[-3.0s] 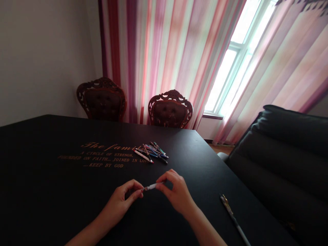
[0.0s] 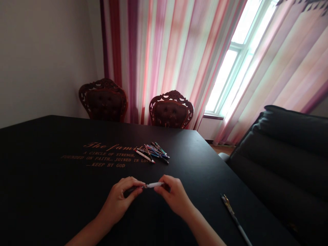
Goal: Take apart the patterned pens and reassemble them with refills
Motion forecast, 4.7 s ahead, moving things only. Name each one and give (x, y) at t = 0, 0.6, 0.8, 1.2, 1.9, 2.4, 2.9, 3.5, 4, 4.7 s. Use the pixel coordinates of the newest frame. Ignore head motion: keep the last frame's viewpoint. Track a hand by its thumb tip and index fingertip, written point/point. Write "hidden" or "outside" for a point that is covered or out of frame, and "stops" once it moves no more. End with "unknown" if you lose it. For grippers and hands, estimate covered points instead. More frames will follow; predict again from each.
patterned pen with white grip: (147, 186) (147, 188) (147, 187) (149, 182) (148, 181) (148, 182) (147, 182) (146, 180) (147, 181) (245, 217)
left hand: (142, 189)/(146, 187) (143, 190)/(146, 189) (144, 190)/(146, 189) (139, 178)/(143, 180) (140, 181)/(141, 181) (139, 182)/(141, 182) (140, 183)/(140, 181) (132, 174)/(137, 175) (129, 170)/(137, 173) (135, 178)/(139, 180)
right hand: (156, 189)/(158, 191) (154, 187)/(158, 193) (154, 189)/(157, 189) (160, 182)/(160, 181) (159, 181)/(159, 181) (160, 179)/(160, 185) (159, 180)/(159, 184) (158, 181)/(159, 183) (156, 185)/(157, 184) (260, 233)/(256, 235)

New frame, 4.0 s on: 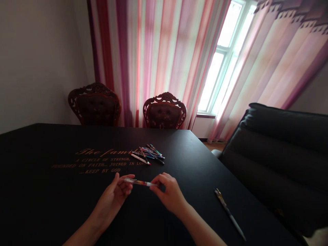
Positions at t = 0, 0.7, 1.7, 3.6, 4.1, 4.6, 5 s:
patterned pen with white grip: (141, 182) (240, 207) (228, 203) hidden (225, 199) stops
white pen with red trim (main barrel): (140, 159) (140, 159) (140, 159) hidden hidden (144, 193) (145, 193)
left hand: (123, 174)/(132, 176) (130, 181)/(134, 183) (131, 179)/(139, 185) unknown
right hand: (151, 186)/(151, 185) (248, 219)/(245, 222) (234, 222)/(229, 214) unknown

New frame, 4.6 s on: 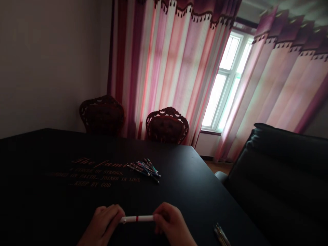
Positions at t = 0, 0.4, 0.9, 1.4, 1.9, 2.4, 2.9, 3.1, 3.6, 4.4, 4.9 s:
white pen with red trim (main barrel): (131, 219) (132, 218) (132, 220) (123, 210) (119, 206) (121, 208) (120, 209) (120, 209) (119, 211) (118, 203) (122, 212)
white front pen barrel with red ends: hidden hidden hidden (161, 208) (161, 216) (161, 204) (154, 232) stops
black ink refill: hidden hidden hidden (140, 213) (145, 213) (141, 200) (141, 192) (146, 197) (146, 206) hidden hidden
small red pen button: hidden hidden hidden hidden (127, 211) (120, 225) (120, 225) (120, 225) (120, 225) (120, 225) (131, 209)
small white click mechanism: hidden hidden hidden hidden (132, 213) (136, 220) stops
left hand: (125, 214)/(125, 226) (125, 215)/(124, 225) (126, 214)/(124, 226) (120, 204)/(120, 210) (116, 201)/(117, 202) (116, 204)/(117, 205) (123, 227)/(127, 221) (123, 226)/(128, 221) (121, 212)/(126, 210) (119, 205)/(121, 204) (122, 216)/(124, 213)
right hand: (153, 213)/(155, 218) (153, 215)/(153, 214) (152, 215)/(151, 218) (166, 199)/(166, 205) (163, 204)/(166, 212) (167, 206)/(167, 207) (151, 213)/(150, 194) (156, 202)/(155, 205) (156, 215)/(157, 215) (124, 232)/(127, 223) (136, 211)/(134, 213)

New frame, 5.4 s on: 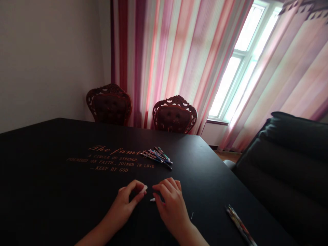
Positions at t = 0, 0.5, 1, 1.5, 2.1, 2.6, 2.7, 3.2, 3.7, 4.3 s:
white pen with red trim (main barrel): (144, 189) (143, 192) (147, 198) (141, 185) (143, 190) (148, 198) (145, 192) (144, 186) (149, 199) (151, 201)
black ink refill: hidden hidden hidden (169, 196) (160, 188) (158, 193) (157, 181) (151, 172) (161, 187) (164, 189)
small white click mechanism: (153, 200) (155, 189) (152, 196) hidden hidden hidden hidden hidden hidden hidden
small metal pen spring: (192, 215) (192, 215) (192, 215) (192, 215) hidden hidden hidden (191, 217) (174, 178) (174, 178)
left hand: (145, 193)/(145, 192) (144, 194)/(145, 193) (146, 202)/(149, 200) (145, 187)/(143, 187) (144, 194)/(147, 189) (149, 201)/(154, 193) (147, 193)/(150, 188) (146, 189)/(147, 185) (151, 201)/(154, 196) (152, 203)/(155, 198)
right hand: (156, 193)/(153, 193) (159, 192)/(158, 194) (154, 197)/(151, 198) (176, 186)/(177, 188) (171, 192)/(170, 193) (164, 191)/(164, 184) (173, 180)/(172, 178) (192, 214)/(202, 219) (177, 179)/(175, 181) (176, 177)/(174, 177)

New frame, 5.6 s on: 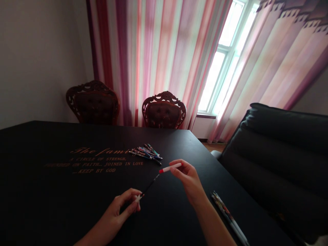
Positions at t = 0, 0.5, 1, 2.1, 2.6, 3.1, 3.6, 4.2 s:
white pen with red trim (main barrel): (138, 199) (138, 199) (136, 201) (131, 195) (131, 195) (131, 195) (135, 188) (135, 184)
white front pen barrel with red ends: (171, 167) (167, 174) (161, 186) (148, 189) (148, 189) (148, 192) (150, 186) (151, 183)
black ink refill: (151, 184) (150, 188) (146, 195) hidden hidden hidden hidden hidden
left hand: (139, 200)/(143, 198) (139, 202)/(143, 197) (137, 204)/(143, 196) (134, 198)/(137, 195) (135, 197)/(137, 195) (136, 198)/(137, 194) (128, 185)/(133, 178) (126, 182)/(133, 179)
right hand: (171, 168)/(170, 165) (167, 172)/(166, 172) (160, 191)/(160, 186) (147, 196)/(149, 187) (148, 192)/(150, 193) (148, 194)/(150, 194) (151, 186)/(151, 188) (152, 187)/(153, 185)

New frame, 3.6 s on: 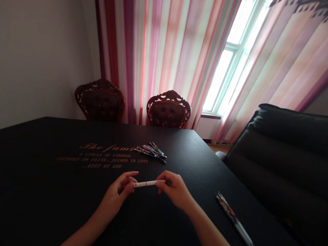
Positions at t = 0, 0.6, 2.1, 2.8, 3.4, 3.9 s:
white pen with red trim (main barrel): (141, 184) (141, 180) (148, 172) (235, 207) (229, 206) (229, 206)
white front pen barrel with red ends: (156, 182) (157, 180) (162, 175) hidden hidden hidden
left hand: (135, 181)/(139, 175) (132, 178)/(139, 175) (127, 171)/(141, 173) (137, 180)/(142, 183) (137, 179)/(144, 186) (136, 180)/(144, 188)
right hand: (156, 182)/(156, 185) (157, 184)/(158, 181) (163, 177)/(165, 176) (249, 224)/(246, 224) (247, 225)/(246, 221) (170, 174)/(168, 168)

